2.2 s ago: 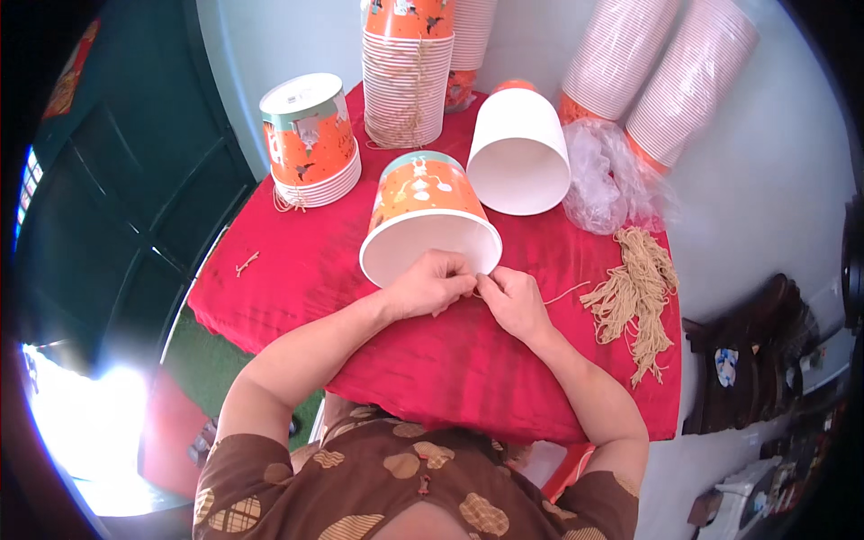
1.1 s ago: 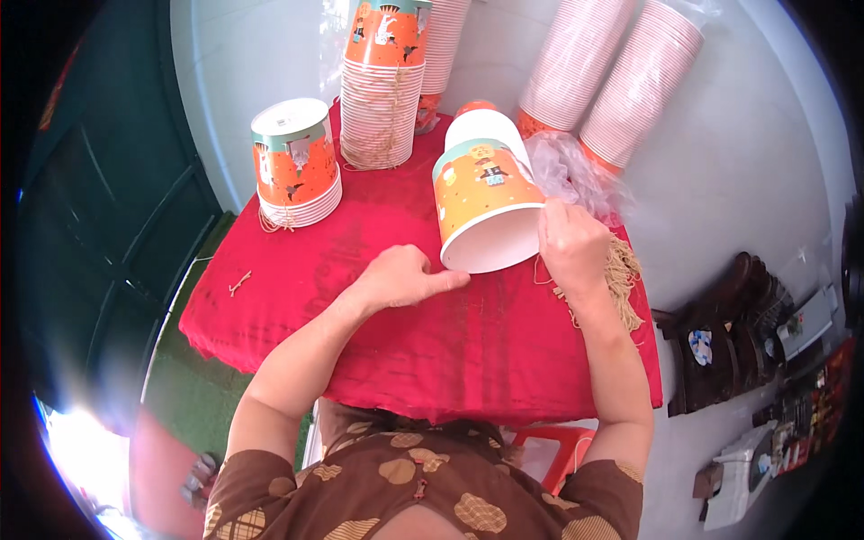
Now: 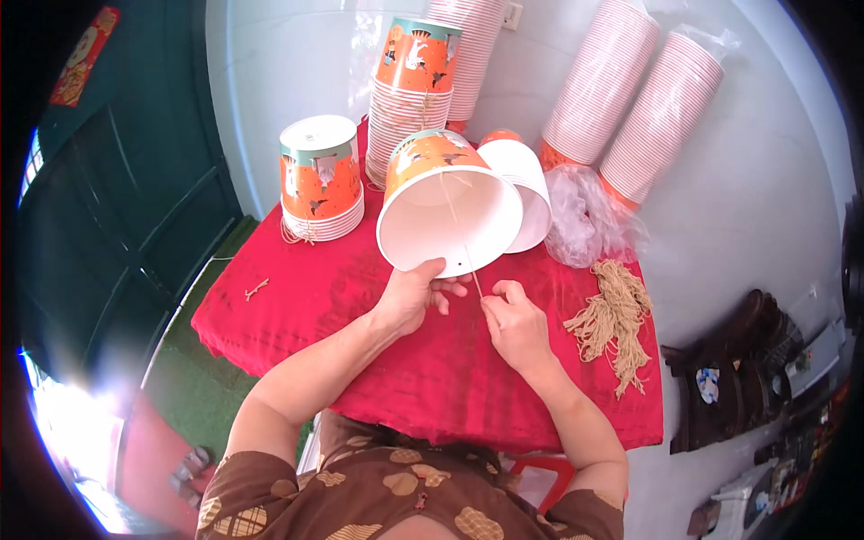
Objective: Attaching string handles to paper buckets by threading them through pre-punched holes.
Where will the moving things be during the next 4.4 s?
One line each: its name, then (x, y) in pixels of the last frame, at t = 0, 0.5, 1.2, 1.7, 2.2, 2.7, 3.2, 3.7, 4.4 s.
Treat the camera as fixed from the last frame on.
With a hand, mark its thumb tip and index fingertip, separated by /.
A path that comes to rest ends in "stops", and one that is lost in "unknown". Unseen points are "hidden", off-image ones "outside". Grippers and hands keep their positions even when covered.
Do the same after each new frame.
orange Halloween paper bucket: (445, 202) (441, 210) (458, 231) (454, 232) (438, 225) (452, 222) (461, 228) (464, 231) (467, 234)
piece of tan twine: (471, 267) (449, 281) (459, 312) (456, 310) (459, 313) (453, 330) stops
left hand: (441, 259)/(457, 257) (446, 265)/(462, 274) (455, 285)/(469, 294) (453, 282)/(466, 292) (445, 274)/(455, 300) (434, 267)/(441, 321) (437, 271)/(445, 323) (440, 273)/(446, 326) (441, 273)/(451, 330)
right hand: (488, 304)/(489, 303) (494, 302)/(488, 297) (533, 287)/(531, 276) (534, 285)/(533, 273) (509, 297)/(503, 300) (489, 322)/(493, 319) (480, 328)/(489, 328) stops

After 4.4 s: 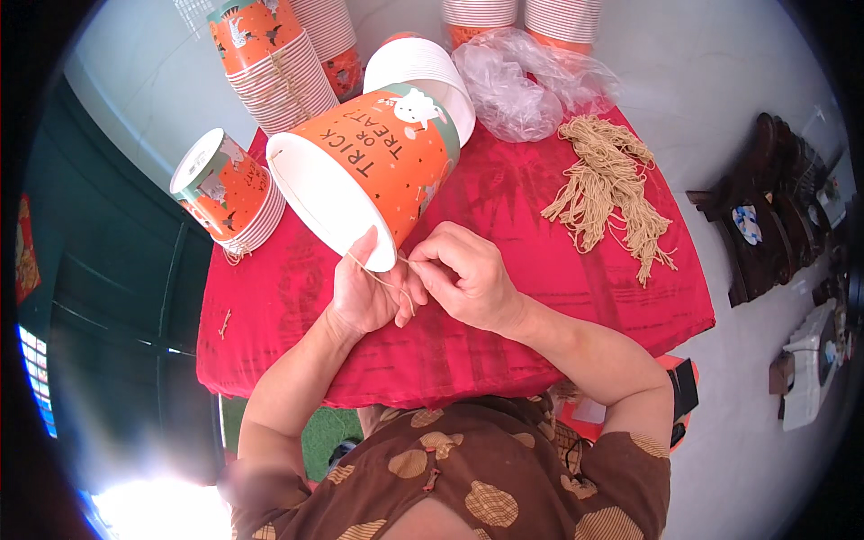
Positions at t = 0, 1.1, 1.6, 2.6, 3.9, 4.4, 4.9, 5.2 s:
orange Halloween paper bucket: (363, 167) (352, 173) (386, 175) (361, 213) (357, 223) (360, 223) stops
piece of tan twine: (397, 288) (379, 266) (392, 264) (399, 279) stops
left hand: (361, 222)/(393, 281) (356, 222)/(409, 248) (389, 225)/(422, 247) (402, 252)/(404, 239) (401, 259)/(403, 262) (400, 264)/(404, 263) (404, 268)/(410, 269) (413, 262)/(416, 263)
right hand: (421, 263)/(425, 261) (424, 247)/(417, 255) (436, 233)/(434, 252) (430, 249)/(431, 258) (425, 264)/(421, 264) (434, 263)/(448, 257) (425, 266)/(422, 256) (423, 261)/(427, 256)

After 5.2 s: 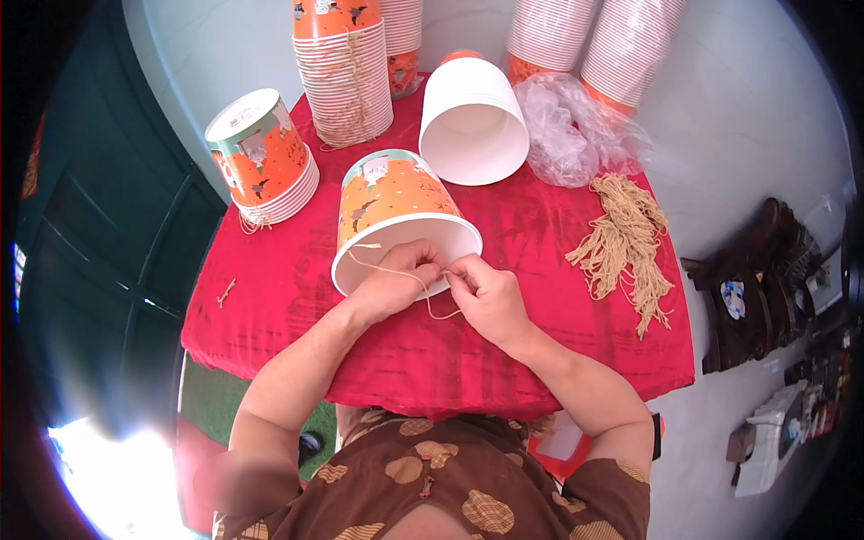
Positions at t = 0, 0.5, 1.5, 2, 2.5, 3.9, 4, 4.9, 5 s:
orange Halloween paper bucket: (401, 221) (399, 222) (413, 219) (414, 220) (380, 226) (410, 217) stops
left hand: (439, 275)/(441, 277) (452, 279)/(459, 278) (442, 271)/(438, 274) (444, 274)/(438, 276) (432, 261)/(426, 264) (439, 271)/(433, 272) (440, 274)/(435, 274) (441, 286)/(439, 282) (438, 286)/(436, 283)
right hand: (450, 277)/(454, 273) (454, 277)/(456, 271) (455, 290)/(439, 271) (462, 302)/(460, 285) (471, 293)/(470, 282) (455, 286)/(460, 286) (456, 285)/(462, 285) (455, 293)/(459, 292) (457, 280)/(459, 270)

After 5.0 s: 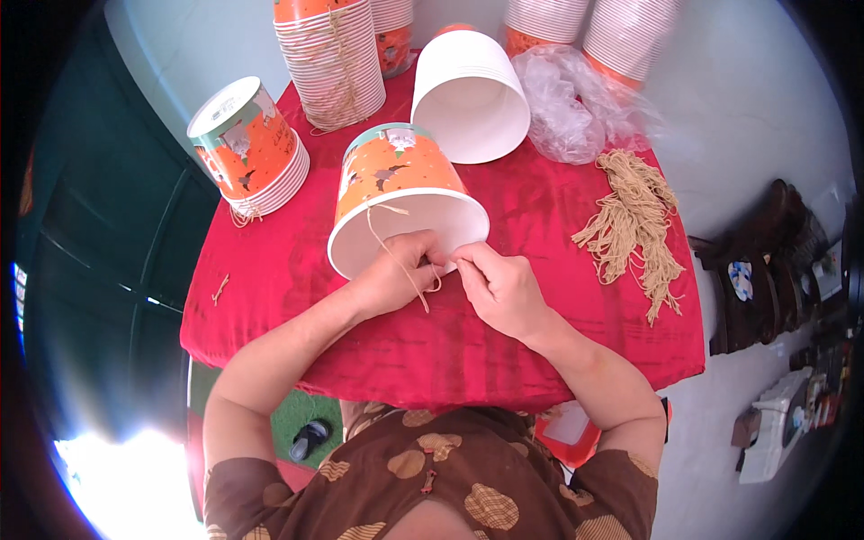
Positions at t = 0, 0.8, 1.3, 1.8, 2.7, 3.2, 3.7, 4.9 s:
piece of tan twine: (416, 286) (407, 292) (416, 288) (408, 291) (405, 299) (408, 297) (406, 300) (398, 311)
right hand: (457, 266)/(459, 256) (453, 265)/(459, 263) (454, 269)/(458, 268) (445, 284)/(453, 284) (457, 262)/(457, 254) (460, 259)/(455, 247) (457, 262)/(446, 245) (458, 287)/(459, 278)

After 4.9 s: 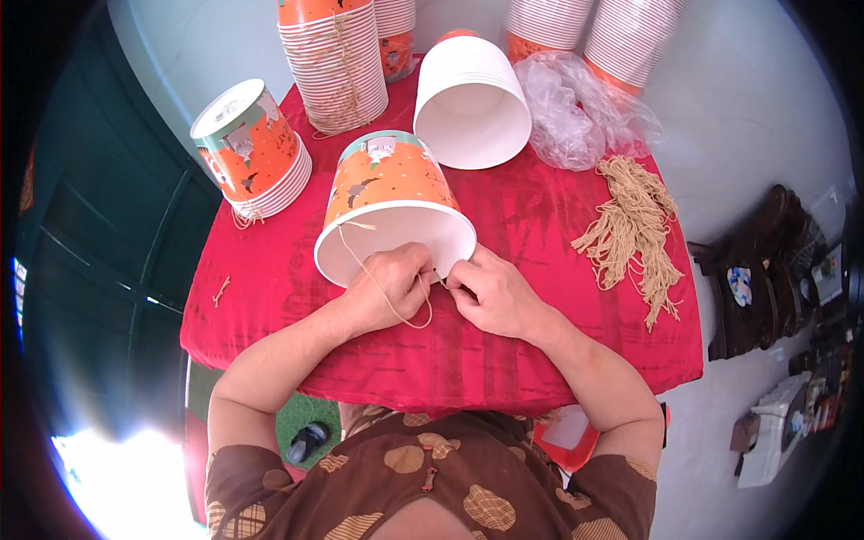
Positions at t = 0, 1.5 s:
orange Halloween paper bucket: (393, 209) (371, 223)

